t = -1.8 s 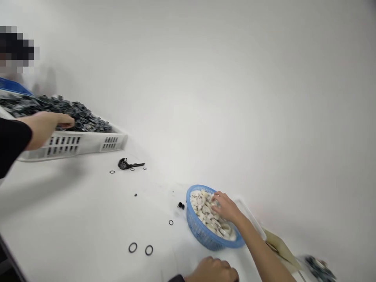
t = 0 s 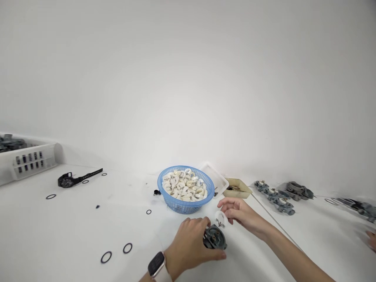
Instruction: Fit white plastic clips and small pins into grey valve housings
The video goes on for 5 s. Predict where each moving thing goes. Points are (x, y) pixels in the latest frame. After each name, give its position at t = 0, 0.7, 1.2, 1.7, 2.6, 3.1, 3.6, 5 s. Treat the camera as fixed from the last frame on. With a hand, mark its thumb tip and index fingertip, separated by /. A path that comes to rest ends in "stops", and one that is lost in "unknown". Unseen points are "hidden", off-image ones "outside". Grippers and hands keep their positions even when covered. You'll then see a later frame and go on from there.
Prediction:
white plastic clip: (220, 219) (215, 235) (212, 238) (212, 238) (211, 233) (212, 234) stops
left hand: (226, 259)/(211, 233) (222, 259)/(211, 236) (217, 258)/(213, 226) (219, 263)/(217, 223) (218, 246)/(219, 231) (224, 246)/(219, 233) (225, 247)/(218, 233) (223, 249)/(217, 232)
right hand: (225, 214)/(217, 208) (225, 215)/(217, 212) (210, 191)/(213, 191) (209, 190)/(211, 189) (222, 226)/(218, 224) (221, 225)/(217, 224) (221, 226)/(219, 224) (223, 243)/(218, 229)

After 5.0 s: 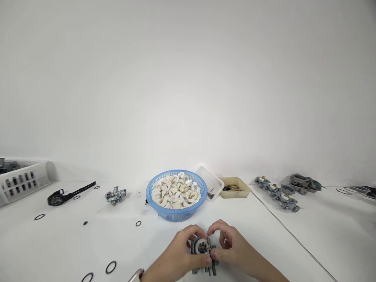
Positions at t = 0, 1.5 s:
left hand: (211, 262)/(207, 241) (203, 234)/(202, 231)
right hand: (213, 254)/(208, 239) (209, 276)/(199, 241)

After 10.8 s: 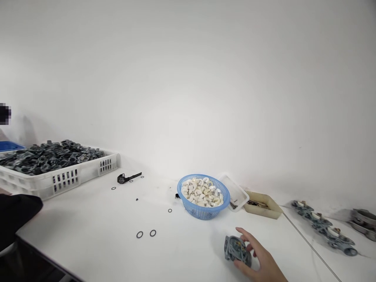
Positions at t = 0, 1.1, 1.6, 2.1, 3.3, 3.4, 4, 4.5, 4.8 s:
grey valve housing: (237, 251) hidden hidden (242, 259) (244, 250) (244, 249) (240, 255) (240, 254) (242, 252)
white plastic clip: hidden hidden hidden hidden hidden (210, 190) (240, 241) (238, 248) (240, 250)

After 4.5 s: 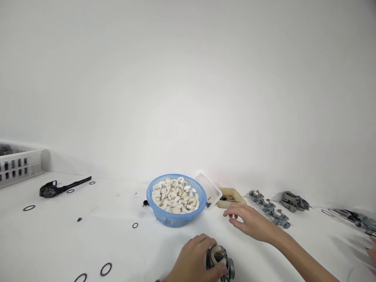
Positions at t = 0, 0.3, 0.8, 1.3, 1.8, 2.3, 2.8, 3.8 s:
small metal pin: hidden hidden hidden hidden (223, 247) (223, 248) (223, 248) (227, 255)
left hand: (223, 272)/(220, 249) (222, 270)/(220, 246) (222, 274)/(221, 252) (221, 268)/(220, 251) (220, 270)/(220, 251) (219, 267)/(219, 250) (221, 264)/(221, 250) (224, 262)/(221, 251)
right hand: (231, 217)/(225, 218) (214, 202)/(210, 203) (202, 201)/(205, 198) (213, 200)/(210, 201) (225, 238)/(224, 238) (223, 241)/(223, 243) (225, 243)/(222, 244) (232, 262)/(226, 251)

